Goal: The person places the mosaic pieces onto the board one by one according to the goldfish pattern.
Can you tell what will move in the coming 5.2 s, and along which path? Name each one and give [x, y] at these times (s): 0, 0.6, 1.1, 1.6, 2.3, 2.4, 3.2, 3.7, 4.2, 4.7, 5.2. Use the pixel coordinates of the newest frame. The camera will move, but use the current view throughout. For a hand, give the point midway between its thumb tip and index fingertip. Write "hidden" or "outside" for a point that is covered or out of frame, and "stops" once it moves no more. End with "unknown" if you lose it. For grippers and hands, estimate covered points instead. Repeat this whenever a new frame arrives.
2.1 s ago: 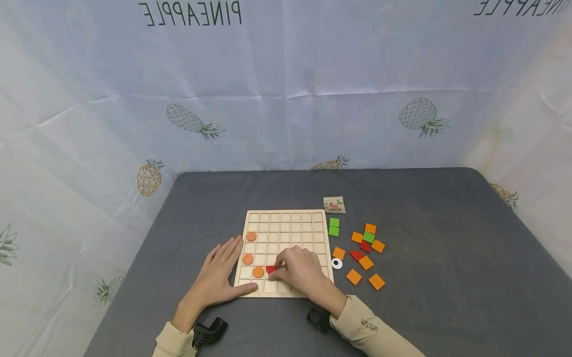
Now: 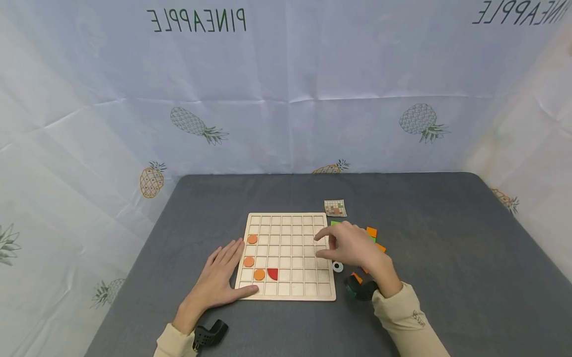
round white eye piece: [338, 267] [338, 267] [338, 266] [336, 257] [335, 251] [335, 249] [307, 240] [284, 249] [272, 262] stops
orange square tile: [340, 256] [340, 256] [341, 257] [341, 249] [344, 245] stops
right hand: [317, 252] [338, 263] [340, 271] [339, 260] [337, 258] [337, 255] [307, 246] [283, 256] [271, 267] stops

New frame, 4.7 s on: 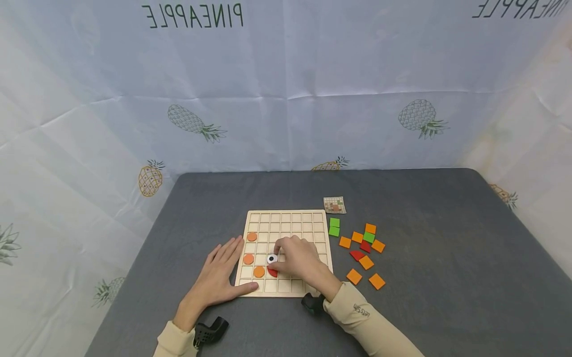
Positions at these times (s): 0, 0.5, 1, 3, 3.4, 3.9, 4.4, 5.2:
orange square tile: [345, 242] [345, 242] [345, 242] [345, 242] [345, 240] [340, 231] [323, 225] [285, 235]
right hand: [271, 265] [273, 263] [286, 252] [346, 248] [345, 246] [340, 235] [324, 230] [284, 240]

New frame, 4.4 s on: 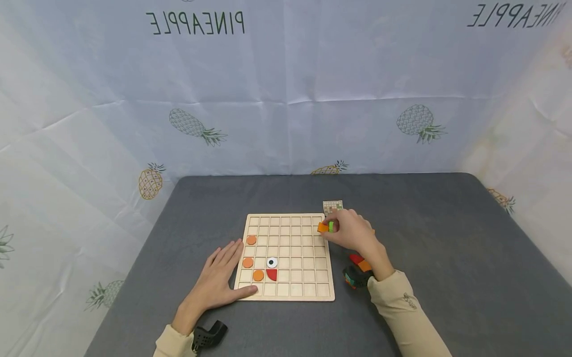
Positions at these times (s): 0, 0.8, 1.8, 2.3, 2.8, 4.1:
orange square tile: [323, 228] [285, 237] [272, 250] stops
right hand: [323, 232] [283, 243] [269, 255] [271, 254] [272, 253] [293, 250]

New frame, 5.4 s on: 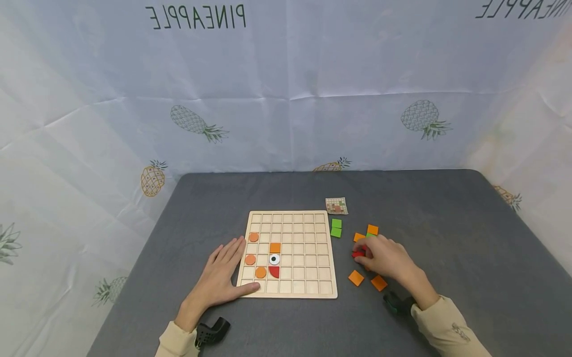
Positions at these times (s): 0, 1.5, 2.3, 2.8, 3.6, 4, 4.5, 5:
red quarter-circle piece: [358, 254] [350, 250] [342, 247] [329, 240] [298, 235] [285, 236] [278, 236] [276, 238]
right hand: [355, 262] [351, 255] [343, 251] [331, 244] [298, 239] [286, 238] [278, 239] [277, 240]

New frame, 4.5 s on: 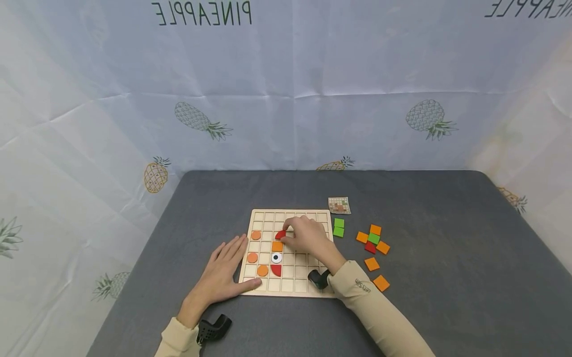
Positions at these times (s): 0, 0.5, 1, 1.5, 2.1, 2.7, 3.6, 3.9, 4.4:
right hand: [281, 238] [279, 238] [279, 238] [279, 238] [281, 237] [287, 236] [334, 229] [350, 230] [358, 237]

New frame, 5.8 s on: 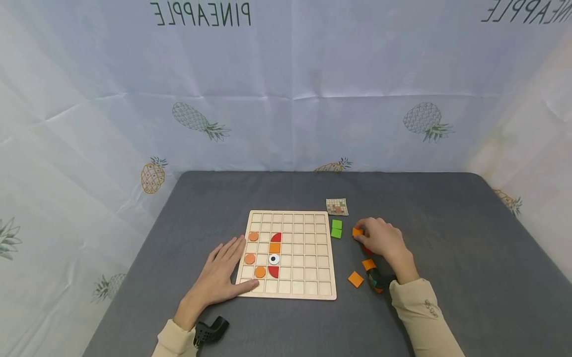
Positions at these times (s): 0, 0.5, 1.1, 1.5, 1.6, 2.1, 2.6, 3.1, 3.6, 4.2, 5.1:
orange square tile: [357, 232] [349, 228] [340, 227] [327, 226] [323, 226] [295, 235] [286, 246] stops
right hand: [356, 236] [350, 232] [337, 231] [325, 231] [320, 231] [292, 240] [283, 249] [283, 252] [284, 252] [300, 246] [355, 266]

